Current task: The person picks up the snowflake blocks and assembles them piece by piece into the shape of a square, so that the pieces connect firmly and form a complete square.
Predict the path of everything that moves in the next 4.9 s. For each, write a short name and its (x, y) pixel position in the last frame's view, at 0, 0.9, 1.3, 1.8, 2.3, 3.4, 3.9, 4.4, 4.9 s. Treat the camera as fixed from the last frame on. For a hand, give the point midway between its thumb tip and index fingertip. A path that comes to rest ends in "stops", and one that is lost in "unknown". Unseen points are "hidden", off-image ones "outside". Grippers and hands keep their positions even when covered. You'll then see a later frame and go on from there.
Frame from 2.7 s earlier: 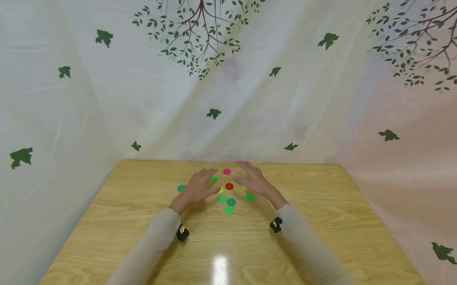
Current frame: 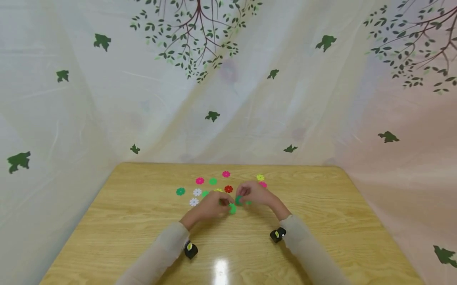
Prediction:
light green snowflake block: (233, 209) (226, 175) (226, 173) (225, 173) (226, 175) (219, 172) stops
dark green snowflake block: (238, 200) (231, 173) (231, 171) (229, 171) (229, 171) (223, 170) stops
light green snowflake block: (248, 203) (248, 203) (248, 203) (248, 203) (248, 203) (248, 203) (248, 199) (247, 199) (242, 192)
left hand: (234, 206) (226, 171) (227, 169) (225, 170) (225, 171) (219, 167) stops
right hand: (239, 199) (234, 171) (234, 169) (232, 170) (231, 171) (247, 192) (248, 200) (248, 199) (243, 189)

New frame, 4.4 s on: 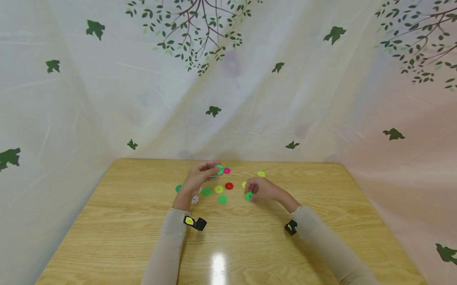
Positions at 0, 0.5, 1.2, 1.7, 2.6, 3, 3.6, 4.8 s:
light green snowflake block: (248, 196) (244, 189) (237, 170) (234, 168) (232, 169) (232, 170) (231, 168) (234, 166)
right hand: (249, 197) (244, 187) (238, 168) (235, 166) (233, 166) (233, 168) (234, 166) (236, 163)

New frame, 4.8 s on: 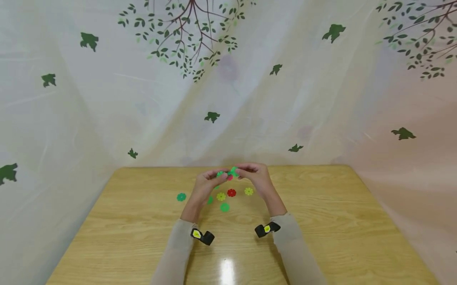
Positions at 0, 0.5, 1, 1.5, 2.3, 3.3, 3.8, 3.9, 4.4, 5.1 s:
light green snowflake block: (220, 174) (218, 176) (216, 175) (206, 172) (205, 172) (207, 174) (210, 175) stops
dark green snowflake block: (228, 173) (225, 177) hidden hidden hidden (215, 174) stops
light green snowflake block: (234, 172) (231, 175) (230, 173) (223, 169) (221, 170) (223, 172) stops
yellow snowflake block: (248, 192) (248, 192) (248, 192) (248, 192) (247, 191) (238, 175) (234, 170) stops
left hand: (229, 173) (227, 175) (228, 172) (220, 167) (219, 168) (222, 169) (224, 170) stops
right hand: (237, 168) (234, 172) (232, 169) (238, 172) (248, 192) (239, 173) (237, 169) (236, 169) stops

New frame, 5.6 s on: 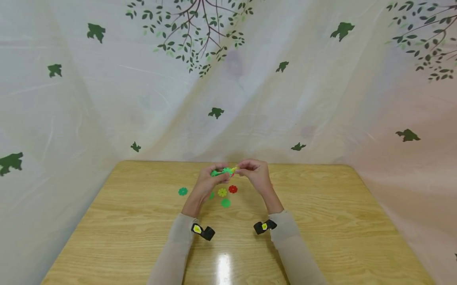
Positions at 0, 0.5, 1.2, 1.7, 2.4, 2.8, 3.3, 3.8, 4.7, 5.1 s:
dark green snowflake block: (220, 173) (220, 173) (218, 177) (216, 179) hidden hidden (215, 182) (216, 182) hidden hidden
light green snowflake block: (227, 171) (227, 172) (222, 170) (218, 168) (217, 169) (218, 169) stops
red snowflake block: (233, 189) (233, 189) (233, 189) (233, 189) (232, 188) (236, 188) (238, 176) (238, 165) (234, 164) (234, 165)
right hand: (237, 168) (237, 170) (231, 168) (232, 170) (233, 189) (236, 190) (236, 174) (239, 163) (235, 163) (235, 163)

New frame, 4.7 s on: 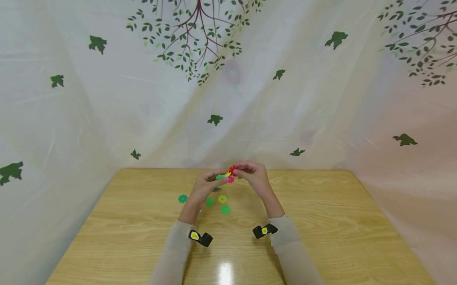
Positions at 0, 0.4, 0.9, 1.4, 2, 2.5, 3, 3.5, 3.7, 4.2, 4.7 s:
light green snowflake block: (220, 177) (219, 177) (218, 178) (217, 178) (221, 178) (216, 180) (211, 181) (209, 179) (209, 178) (212, 179) (215, 180)
red snowflake block: (233, 170) (233, 172) (231, 172) (229, 172) (232, 172) (227, 171) (213, 166) (210, 165) (210, 164) (211, 164) (214, 166)
light green snowflake block: (226, 210) (226, 210) (226, 210) (226, 210) (226, 210) (226, 210) (226, 210) (226, 210) (224, 210) (229, 210) (236, 204)
left hand: (228, 176) (227, 175) (226, 175) (227, 176) (230, 174) (227, 172) (213, 167) (211, 164) (212, 164) (213, 165) (216, 166)
right hand: (235, 169) (234, 170) (234, 170) (232, 170) (234, 168) (230, 168) (227, 190) (228, 208) (226, 211) (231, 209) (236, 201)

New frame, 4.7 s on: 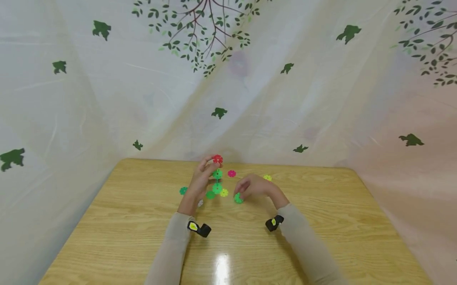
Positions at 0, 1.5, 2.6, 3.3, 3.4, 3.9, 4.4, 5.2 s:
light green snowflake block: (217, 188) (225, 195) (223, 196) (217, 196) (216, 195) (213, 194) stops
dark green snowflake block: (218, 181) (226, 187) (223, 188) (218, 189) (218, 188) (213, 187) stops
light green snowflake block: (218, 174) (227, 180) (224, 181) (220, 182) (219, 181) (214, 179) stops
red snowflake block: (217, 160) (228, 165) (227, 164) (220, 165) (219, 165) (213, 162) stops
light green snowflake block: (239, 198) (235, 165) (233, 167) (228, 168) (228, 167) (222, 164) stops
yellow snowflake block: (224, 192) (224, 192) (224, 192) (224, 192) (224, 192) (224, 192) (223, 192) (231, 199)
left hand: (219, 160) (228, 165) (227, 162) (225, 165) (224, 164) (218, 162) stops
right hand: (238, 196) (238, 165) (235, 167) (230, 167) (230, 167) (226, 189) (224, 194) (232, 200)

